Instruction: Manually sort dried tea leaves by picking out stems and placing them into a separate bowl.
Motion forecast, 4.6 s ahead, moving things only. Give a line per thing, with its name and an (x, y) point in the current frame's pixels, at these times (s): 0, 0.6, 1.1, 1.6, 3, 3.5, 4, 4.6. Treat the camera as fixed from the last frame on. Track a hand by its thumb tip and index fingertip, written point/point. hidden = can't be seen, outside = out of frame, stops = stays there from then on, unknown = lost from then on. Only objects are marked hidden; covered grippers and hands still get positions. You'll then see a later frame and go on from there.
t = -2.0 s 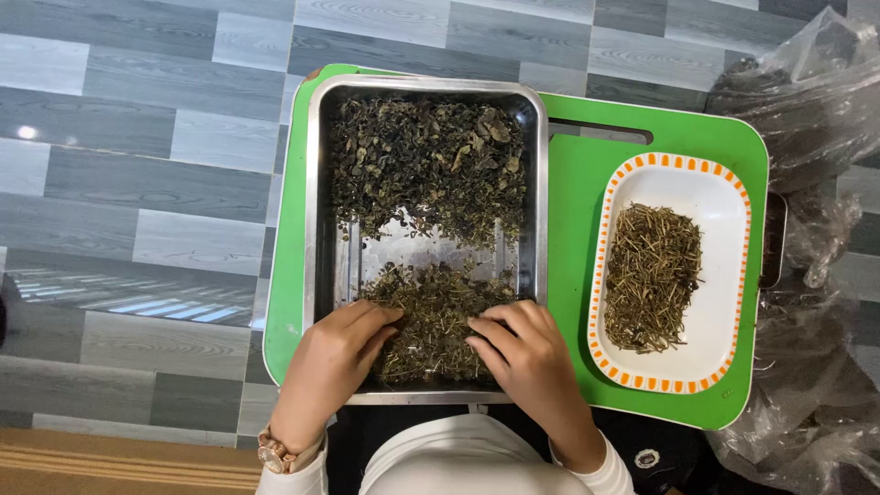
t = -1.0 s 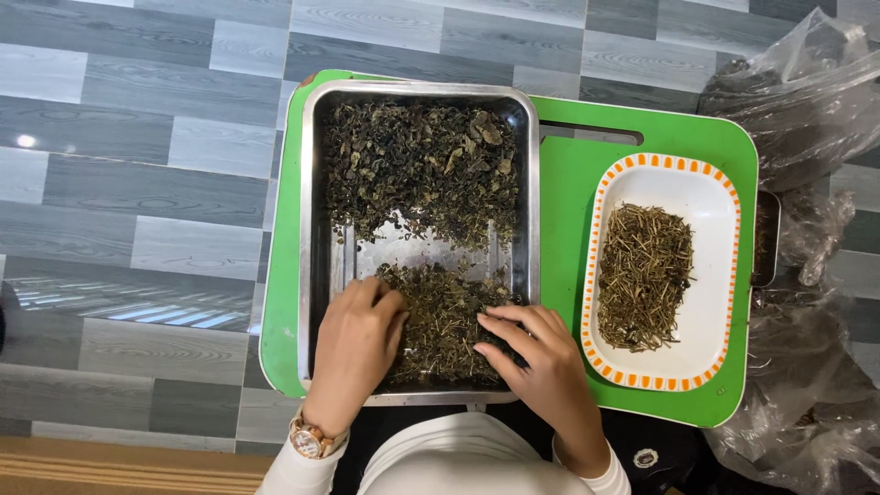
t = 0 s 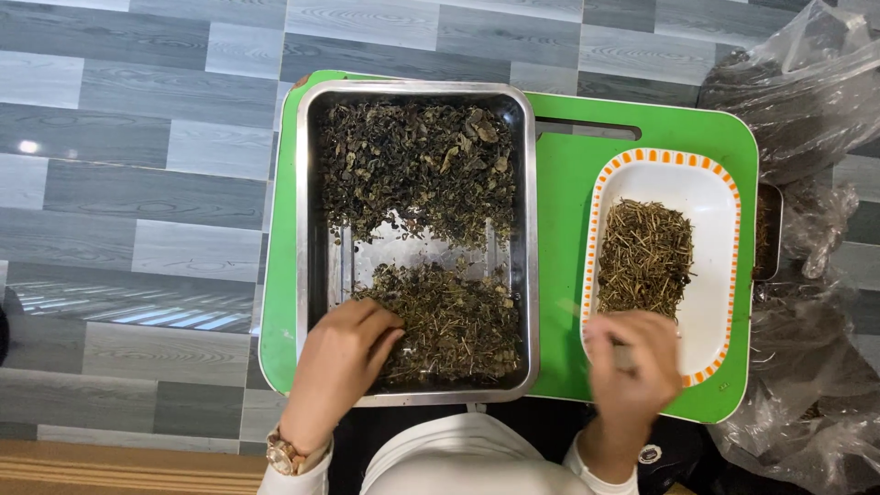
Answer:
left hand: (399, 332)/(397, 326) (440, 331)/(440, 327) (457, 344)/(453, 342) (456, 345)/(455, 352) (464, 352)/(454, 339) (456, 349)/(449, 343) (448, 346)/(445, 343) (457, 347)/(453, 340)
right hand: (598, 318)/(593, 325) (579, 319)/(612, 295) (464, 351)/(461, 338) (480, 355)/(480, 344) (663, 304)/(677, 297) (527, 327)/(533, 311) (467, 357)/(468, 348) (469, 343)/(474, 348)

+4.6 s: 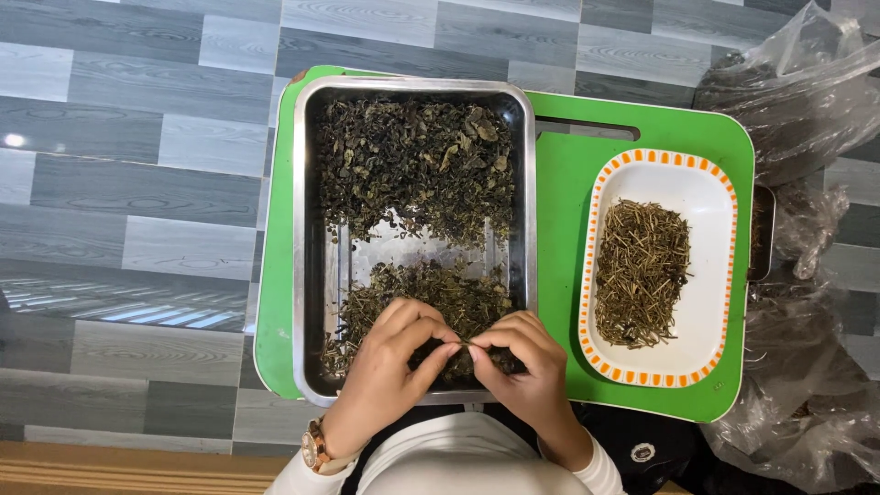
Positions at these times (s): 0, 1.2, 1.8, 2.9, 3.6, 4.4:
left hand: (458, 347)/(454, 339) (438, 335)/(436, 328) (452, 344)/(449, 331) (396, 349)/(396, 316) (402, 329)/(397, 321) (405, 332)/(400, 334)
right hand: (470, 342)/(474, 347) (564, 317)/(572, 305) (467, 345)/(468, 340) (578, 316)/(584, 313) (469, 321)/(459, 305) (449, 333)/(450, 338)

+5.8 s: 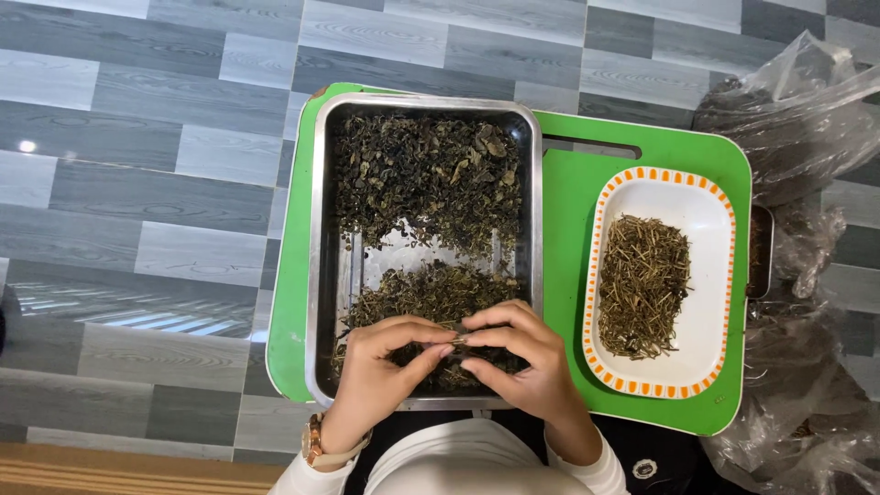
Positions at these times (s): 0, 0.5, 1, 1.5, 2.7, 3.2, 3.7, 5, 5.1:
short tea stem with leaf bit: (461, 338) (527, 328) hidden hidden hidden hidden hidden hidden hidden
small pinch of brown tea stems: hidden hidden hidden hidden (496, 344) (463, 362) hidden hidden hidden
left hand: (452, 347)/(454, 338) (399, 346)/(389, 320) (380, 362)/(369, 338) (396, 329)/(402, 318) (440, 353)/(441, 349) (456, 369)/(452, 364) (431, 342)/(429, 331) (431, 328)/(431, 324) (434, 334)/(437, 326)
right hand: (465, 361)/(466, 341) (537, 335)/(541, 335) (642, 307)/(651, 298) (460, 359)/(463, 345) (503, 347)/(511, 348) (478, 365)/(481, 360) (599, 327)/(595, 335) (459, 325)/(463, 324) (464, 330)/(465, 334)

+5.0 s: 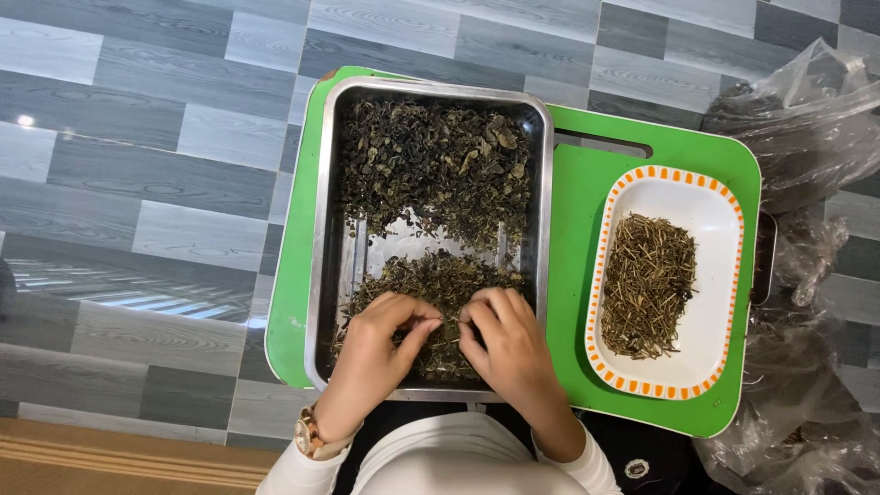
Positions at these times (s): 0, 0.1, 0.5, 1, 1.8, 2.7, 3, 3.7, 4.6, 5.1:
left hand: (439, 322)/(438, 318) (442, 329)/(445, 320) (458, 342)/(463, 333) (466, 353)/(471, 348) (401, 351)/(395, 316) (440, 354)/(441, 336) (428, 333)/(424, 332) (398, 316)/(402, 305) (435, 336)/(424, 335) (463, 350)/(451, 340)
right hand: (465, 320)/(469, 320) (471, 325)/(472, 329) (466, 346)/(473, 337) (469, 347)/(472, 329) (653, 306)/(668, 298) (469, 318)/(482, 302) (475, 318)/(481, 318) (444, 329)/(448, 327) (655, 303)/(667, 296) (475, 361)/(484, 337)

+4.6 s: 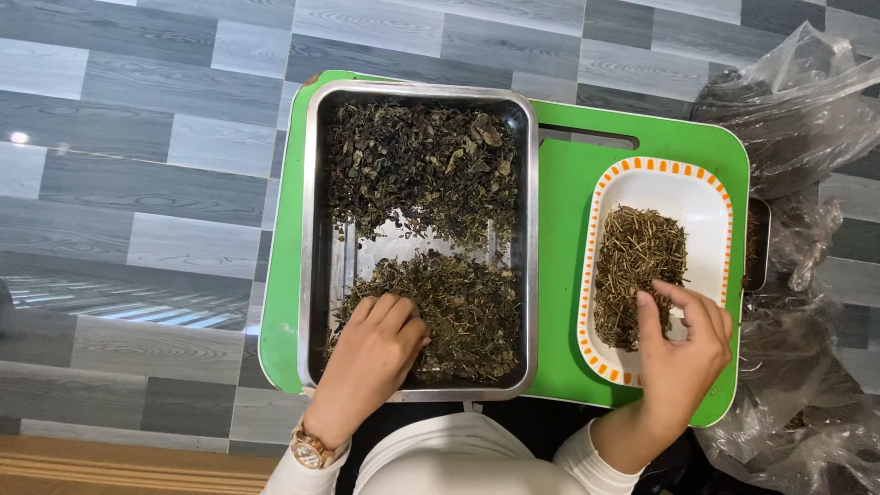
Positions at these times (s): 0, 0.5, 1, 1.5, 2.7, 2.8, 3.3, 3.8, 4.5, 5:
small pinch of tan tea stems: hidden hidden hidden hidden hidden hidden hidden (481, 344) (462, 337) (460, 333)
left hand: (426, 337)/(415, 336) (452, 349)/(439, 340) (377, 316)/(368, 301) (410, 340)/(395, 323) (377, 319)/(382, 306) (372, 319)/(379, 306) (376, 319)/(389, 303) (444, 343)/(446, 345) (454, 332)/(453, 330) (457, 332)/(455, 330)
right hand: (643, 294)/(655, 286) (464, 360)/(472, 335) (558, 310)/(561, 309) (594, 294)/(608, 306) (393, 349)/(381, 339) (393, 344)/(376, 331) (431, 336)/(433, 331) (491, 342)/(495, 342) (467, 344)/(475, 339) (461, 341)/(467, 333)

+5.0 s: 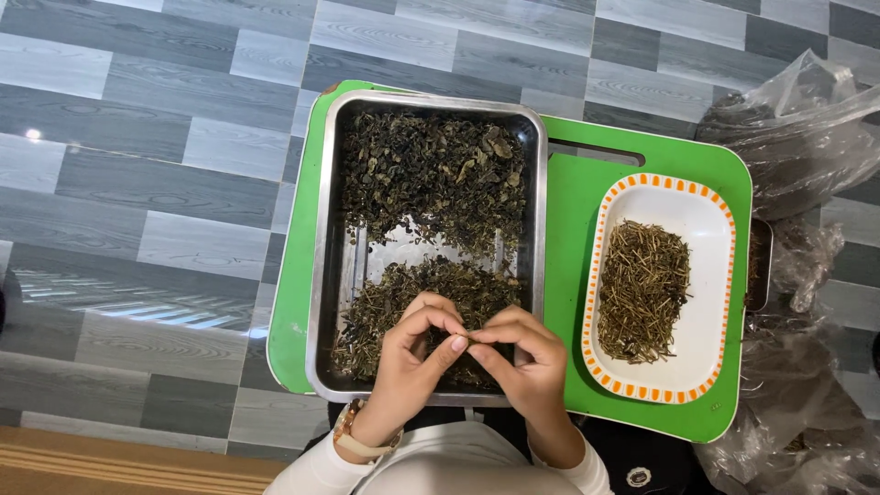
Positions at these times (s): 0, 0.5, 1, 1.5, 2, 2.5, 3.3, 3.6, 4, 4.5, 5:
left hand: (466, 336)/(465, 334) (467, 344)/(474, 337) (374, 324)/(374, 302) (368, 354)/(360, 343) (381, 328)/(373, 326) (391, 328)/(383, 326) (392, 346)/(385, 352) (406, 333)/(400, 335) (410, 325)/(406, 321) (422, 326)/(419, 323) (421, 324)/(418, 324)
right hand: (470, 346)/(476, 337) (475, 347)/(478, 350) (663, 316)/(667, 317) (635, 315)/(649, 298) (488, 346)/(492, 333) (436, 348)/(440, 338) (490, 327)/(490, 320) (473, 326)/(476, 313) (457, 331)/(461, 328) stops

